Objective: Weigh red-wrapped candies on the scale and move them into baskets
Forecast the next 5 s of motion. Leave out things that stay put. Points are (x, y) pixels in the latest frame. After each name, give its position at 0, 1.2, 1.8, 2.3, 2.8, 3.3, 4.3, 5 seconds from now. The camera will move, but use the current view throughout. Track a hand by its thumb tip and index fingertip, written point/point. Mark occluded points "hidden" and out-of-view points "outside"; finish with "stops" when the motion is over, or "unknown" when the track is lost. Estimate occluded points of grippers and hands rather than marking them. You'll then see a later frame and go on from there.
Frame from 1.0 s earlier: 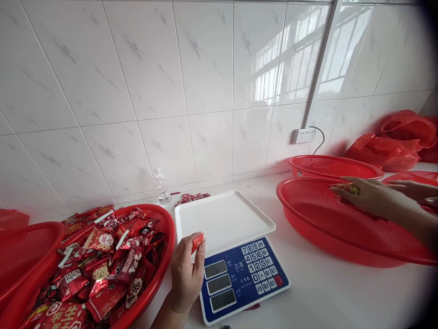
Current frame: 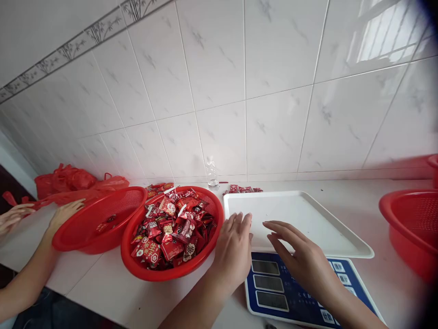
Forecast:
bunch of red snack packets: hidden hidden hidden hidden (202, 211) (203, 193) (260, 214) (247, 220)
left hand: (249, 234)/(255, 220) (196, 213)/(195, 217) (228, 194)/(230, 195) (213, 243)/(215, 221) (198, 216)/(202, 215) (203, 191)/(201, 189) (267, 221)/(261, 203) (211, 220)/(214, 220)
right hand: (271, 236)/(260, 225) (277, 241)/(269, 235) stops

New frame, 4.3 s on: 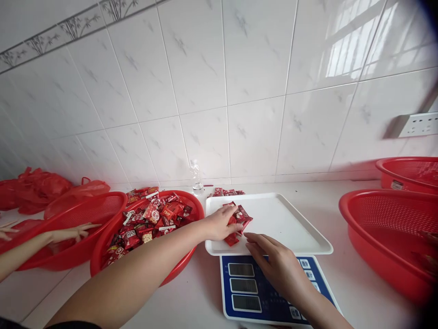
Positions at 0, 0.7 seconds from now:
bunch of red snack packets: (237, 218) (224, 224)
left hand: (243, 225)/(239, 207) (192, 225)/(196, 225)

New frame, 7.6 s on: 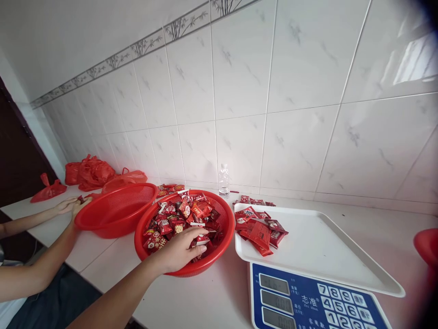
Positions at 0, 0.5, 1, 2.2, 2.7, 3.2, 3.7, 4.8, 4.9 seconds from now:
bunch of red snack packets: (256, 230) (256, 230) (256, 230) (256, 230) (256, 230) (271, 232) (277, 235) (277, 235) (274, 237)
red candy sachet: hidden hidden hidden hidden hidden hidden (307, 261) (265, 259) (266, 259)
left hand: (205, 247)/(210, 232) (206, 248)/(214, 236) (211, 216)/(217, 215) (259, 263)/(258, 241) (252, 257)/(250, 234) (253, 256)/(253, 235) (254, 256)/(253, 235) (253, 264)/(253, 252) (255, 265)/(255, 252)

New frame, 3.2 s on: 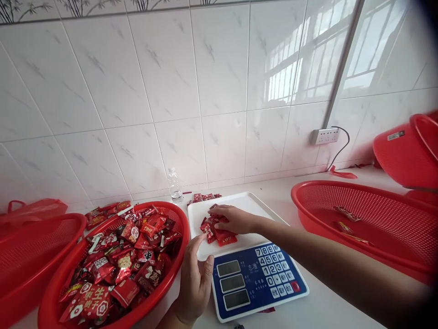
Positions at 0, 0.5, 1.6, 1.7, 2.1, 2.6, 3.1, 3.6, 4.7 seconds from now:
bunch of red snack packets: (219, 226) (224, 226) (224, 226) (221, 230) (218, 220) (224, 227) (218, 220) (221, 210) hidden
red candy sachet: hidden (246, 240) (217, 254) (218, 254) (220, 257) stops
left hand: (208, 256)/(204, 236) (209, 256)/(205, 235) (209, 265)/(207, 253) (210, 265)/(208, 253) (213, 267)/(212, 256) stops
right hand: (215, 225)/(208, 213) (224, 196)/(221, 201) (229, 214)/(222, 211) (224, 227)/(215, 221) (222, 224)/(219, 229) (217, 205)/(215, 203) (200, 239)/(200, 222) (211, 202)/(219, 206) (220, 246)/(211, 211)

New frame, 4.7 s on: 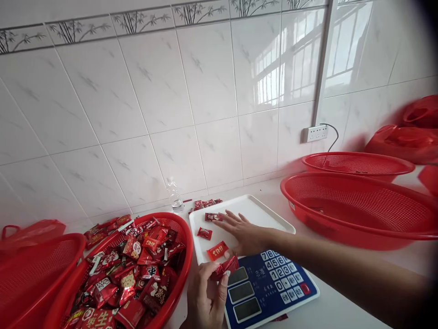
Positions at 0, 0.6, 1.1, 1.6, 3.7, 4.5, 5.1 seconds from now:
flat orange-red candy packet: (218, 250) (205, 231) (231, 208) hidden hidden hidden hidden
red candy sachet: (227, 268) (232, 272) (229, 269) (230, 266) (220, 250) (211, 243) (204, 238)
small red patterned candy: hidden hidden hidden hidden hidden (176, 245) (222, 238)
left hand: (222, 277)/(219, 264) (224, 280)/(225, 267) (222, 279)/(222, 266) (223, 278)/(223, 270) (219, 269)/(221, 261) (216, 284)/(218, 265) (218, 287)/(220, 270)
right hand: (225, 254)/(213, 218) (202, 239)/(197, 228) (228, 211)/(225, 205) (286, 196)/(289, 190) unknown

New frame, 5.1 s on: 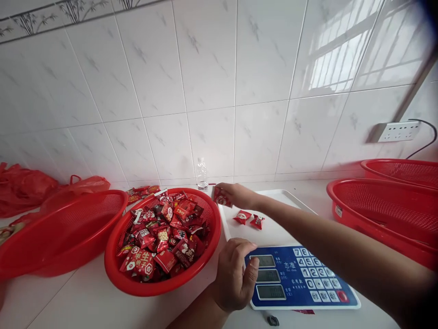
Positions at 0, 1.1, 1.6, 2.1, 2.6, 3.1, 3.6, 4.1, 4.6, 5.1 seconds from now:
red and white candy packet: (222, 198) hidden (239, 207) stops
red and yellow snack packet: hidden (192, 206) (255, 189) (253, 201) (256, 205) stops
small dark-wrapped candy: hidden hidden hidden hidden hidden hidden (195, 224) (211, 201) (252, 211) (252, 211)
left hand: (254, 262)/(258, 248) (257, 266)/(262, 251) (259, 264)/(264, 252) (258, 262)/(263, 250) (258, 270)/(263, 255) (261, 272)/(268, 259) (257, 267)/(265, 262) (261, 266)/(269, 258) stops
right hand: (222, 192)/(215, 193) (196, 211)/(192, 211) (258, 184)/(253, 179) (238, 218)/(234, 202) (195, 239)/(183, 217) (189, 225)/(194, 222) (199, 244)/(193, 234) (213, 209)/(206, 202) (250, 199)/(241, 198) (262, 211)/(247, 208)

